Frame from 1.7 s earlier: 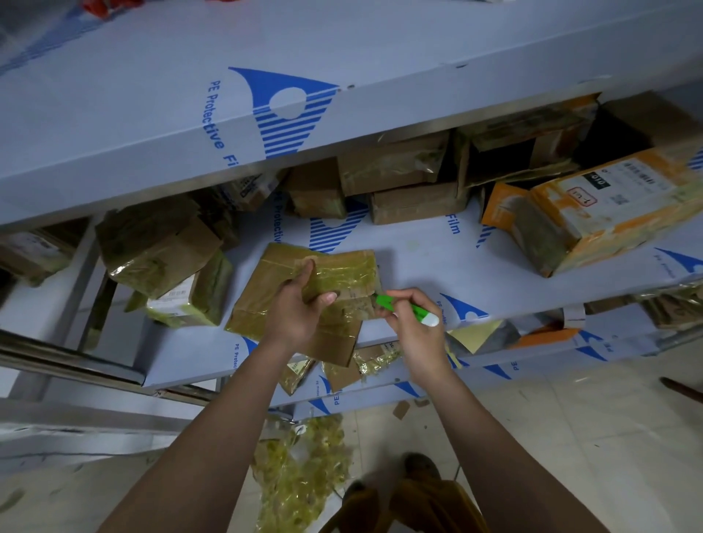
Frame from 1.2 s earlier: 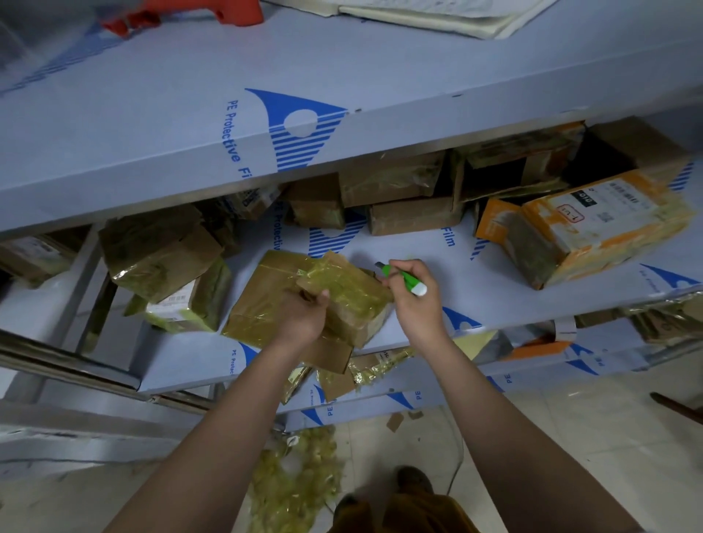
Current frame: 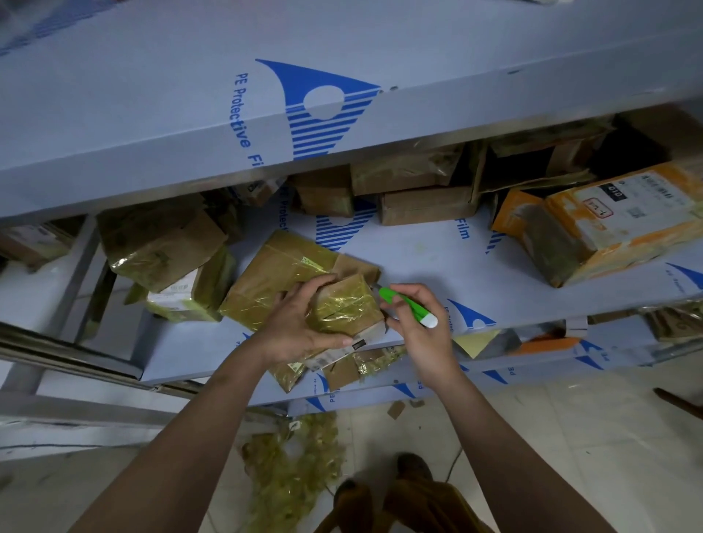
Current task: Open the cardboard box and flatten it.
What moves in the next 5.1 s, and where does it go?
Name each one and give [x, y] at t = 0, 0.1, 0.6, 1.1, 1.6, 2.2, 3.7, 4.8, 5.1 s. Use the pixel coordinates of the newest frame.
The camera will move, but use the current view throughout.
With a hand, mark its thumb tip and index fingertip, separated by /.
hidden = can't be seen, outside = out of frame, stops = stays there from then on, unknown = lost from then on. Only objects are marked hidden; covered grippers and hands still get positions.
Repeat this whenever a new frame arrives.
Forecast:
green utility knife: [406, 306] [404, 302] [401, 292] [401, 334] [413, 299] [409, 301] [431, 337] [430, 316] [421, 345]
small taped cardboard box with white label: [345, 315] [344, 316] [345, 315] [345, 317] [347, 320] [348, 321] [352, 331] [350, 325] [350, 323]
left hand: [352, 339]/[338, 273] [347, 347]/[339, 280] [350, 343]/[340, 283] [355, 343]/[340, 285] [364, 346]/[345, 285] [355, 346]/[341, 285] [356, 363]/[355, 298] [353, 351]/[349, 290] [353, 350]/[349, 290]
right hand: [395, 298]/[390, 292] [391, 296]/[387, 290] [390, 289]/[383, 285] [386, 322]/[379, 330] [398, 289]/[393, 287] [394, 294]/[388, 294] [409, 329]/[407, 328] [409, 309]/[407, 308] [403, 334]/[398, 339]

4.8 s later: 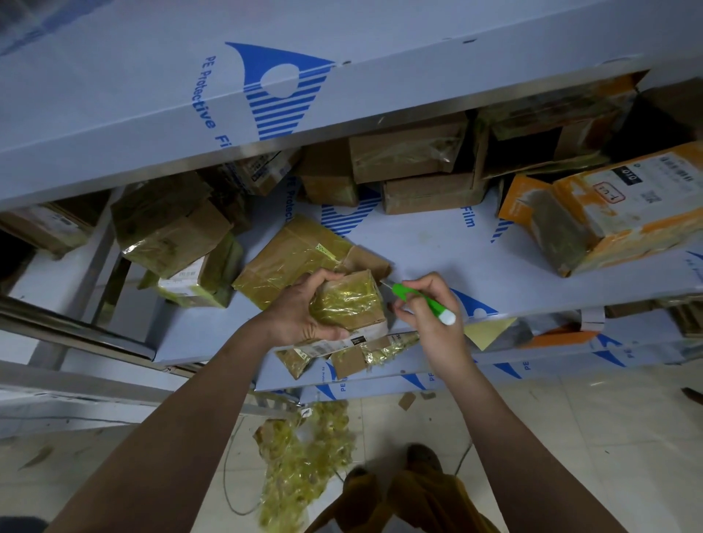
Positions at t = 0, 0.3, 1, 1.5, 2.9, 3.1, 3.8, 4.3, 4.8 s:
green utility knife: [421, 301] [406, 331] [419, 283] [404, 292] stops
small taped cardboard box with white label: [347, 311] [347, 309] [304, 252] [322, 283] [328, 309] [323, 312] [320, 317] [317, 330] [307, 329]
left hand: [349, 336]/[346, 277] [349, 335]/[347, 277] [313, 259]/[275, 219] [314, 295]/[306, 279] [297, 279]/[293, 266] [285, 277]/[279, 276] [255, 336]/[281, 303] [296, 327]/[291, 306] [280, 329]/[276, 291]
right hand: [406, 296]/[402, 295] [397, 320]/[393, 325] [426, 301]/[436, 255] [314, 293]/[349, 255] [349, 282]/[358, 269] [361, 277]/[366, 291] [377, 313]/[370, 321] [388, 313]/[363, 288] [353, 325]/[332, 288]

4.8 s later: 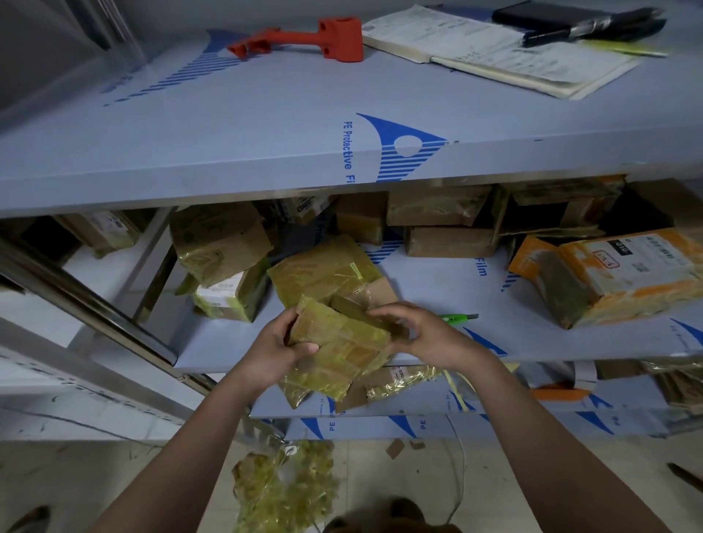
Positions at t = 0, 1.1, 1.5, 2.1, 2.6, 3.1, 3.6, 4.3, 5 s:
small taped cardboard box with white label: [341, 346] [343, 326] [350, 338] [340, 324] [358, 349] [345, 320] [335, 291] [327, 293] [575, 289]
flat taped cardboard piece: [326, 278] [326, 278] [326, 278] [326, 278] [326, 278] [326, 278] [326, 278] [276, 275] [593, 311]
left hand: [315, 343]/[318, 308] [301, 338]/[315, 319] [308, 339]/[331, 310] [298, 330]/[307, 324] [315, 335]/[326, 322] [306, 336]/[304, 329] [329, 321]/[323, 308] [316, 326]/[290, 319] [511, 330]/[477, 291]
right hand: [383, 347]/[366, 312] [400, 326]/[381, 316] [397, 367]/[358, 351] [376, 348]/[375, 334] [376, 285]/[364, 287] [382, 324]/[386, 299] [361, 315]/[363, 304] [358, 317]/[384, 277] [616, 362]/[670, 348]

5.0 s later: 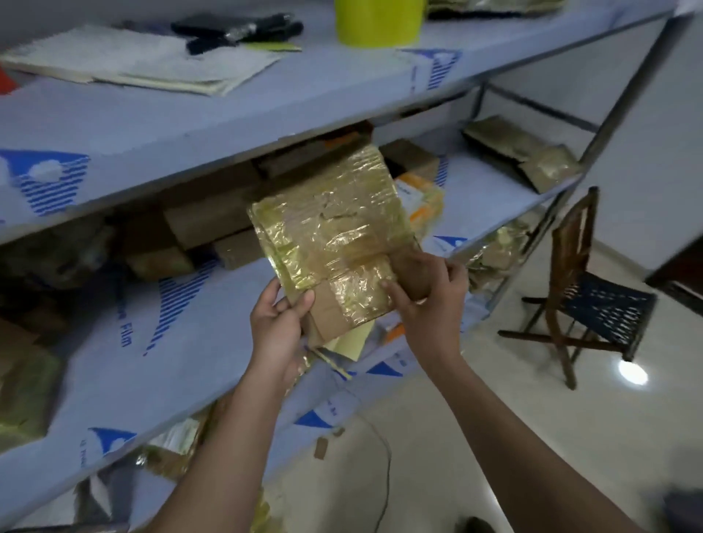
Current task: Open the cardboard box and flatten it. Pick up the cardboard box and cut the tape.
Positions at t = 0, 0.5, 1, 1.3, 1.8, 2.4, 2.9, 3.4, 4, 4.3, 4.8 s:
green utility knife: [288, 307] [288, 307] [288, 307] [288, 307] [288, 307] [288, 307] [288, 307] [288, 307] [288, 307] [263, 321] [184, 316]
small taped cardboard box with white label: [335, 242] [604, 224] [599, 169] [575, 139] [539, 131] [545, 120] [558, 119] [558, 119] hidden hidden hidden
flat taped cardboard piece: [277, 258] [649, 216] [596, 149] [565, 125] [525, 120] [519, 121] [532, 137] [532, 137] hidden hidden hidden
left hand: [312, 295]/[280, 275] [561, 265]/[550, 246] [565, 204]/[553, 194] [553, 166]/[524, 170] [530, 147]/[519, 146] [533, 140]/[517, 144] [541, 144]/[514, 147] [450, 242]/[414, 232] [263, 377]/[208, 381] [159, 404]/[97, 413] [21, 376]/outside
right hand: [384, 284]/[408, 258] [650, 253]/[671, 224] [626, 194]/[662, 165] [601, 165]/[609, 151] [554, 152]/[550, 147] [560, 139]/[560, 129] [568, 142]/[572, 125] [488, 207]/[478, 180] [301, 313]/[284, 288] [262, 316]/[259, 313] [178, 317]/[183, 314]

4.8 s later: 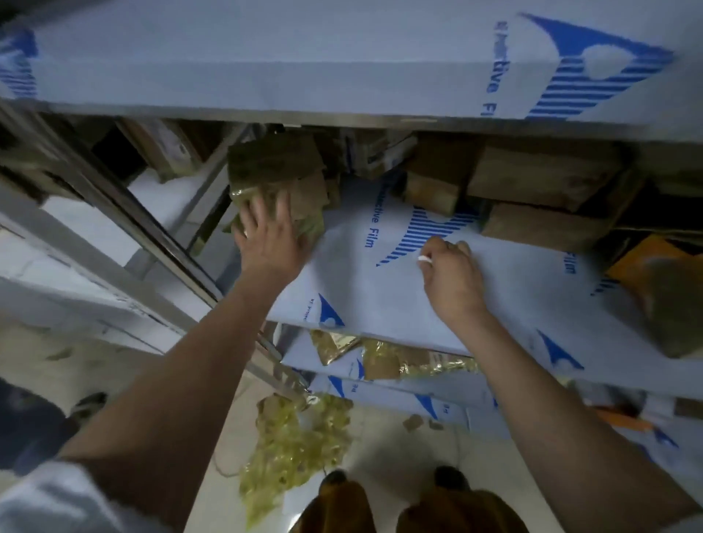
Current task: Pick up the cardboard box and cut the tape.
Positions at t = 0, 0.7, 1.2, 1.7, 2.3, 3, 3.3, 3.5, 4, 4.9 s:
green utility knife: [429, 259] [424, 257] [520, 251] [527, 234] [505, 286] [432, 266] [429, 264] [423, 262] [416, 261] [432, 268]
brown cardboard box with yellow tape: [277, 178] [319, 193] [413, 240] [435, 283] [439, 304] [406, 301] stops
left hand: [309, 230]/[279, 187] [297, 228]/[308, 202] [396, 309]/[419, 296] [405, 286]/[420, 267] [427, 286]/[424, 248] [387, 274]/[383, 266] [382, 270]/[385, 265] [379, 268]/[384, 263] [377, 265]/[387, 260] [376, 266]/[386, 268]
right hand: [427, 258]/[430, 257] [412, 252]/[412, 242] [513, 253]/[513, 252] [530, 235]/[519, 232] [503, 289]/[499, 270] [418, 264]/[415, 257] [415, 262]/[411, 254] [409, 261]/[405, 251] [405, 263]/[400, 253] [421, 269]/[416, 264]

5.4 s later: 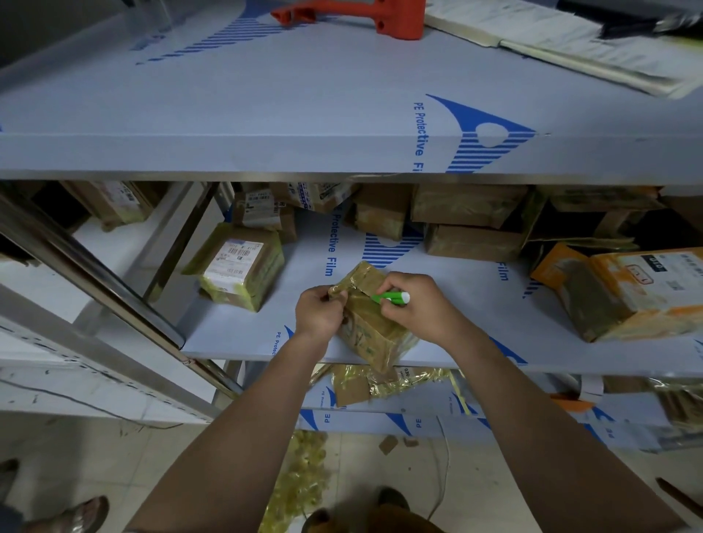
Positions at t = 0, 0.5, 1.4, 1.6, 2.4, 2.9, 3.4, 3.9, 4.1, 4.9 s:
green utility knife: [391, 297] [433, 318] [470, 302] [460, 291] [444, 289] [440, 287] [447, 304] [469, 301] [449, 292] [449, 309]
brown cardboard box with yellow tape: [371, 319] [376, 316] [379, 298] stops
left hand: [344, 290]/[351, 297] [346, 291]/[348, 296] [361, 302]/[378, 269] [354, 304]/[370, 280] [390, 313]/[385, 284] [387, 307]/[376, 274] [380, 306]/[378, 274] [385, 312]/[378, 280] stops
right hand: [382, 302]/[376, 296] [418, 328]/[415, 325] [457, 296]/[462, 286] [442, 289]/[444, 277] [430, 284]/[430, 274] [426, 282]/[425, 278] [430, 299]/[431, 297] [448, 297]/[448, 294] [433, 287]/[434, 282] [431, 304]/[432, 303]

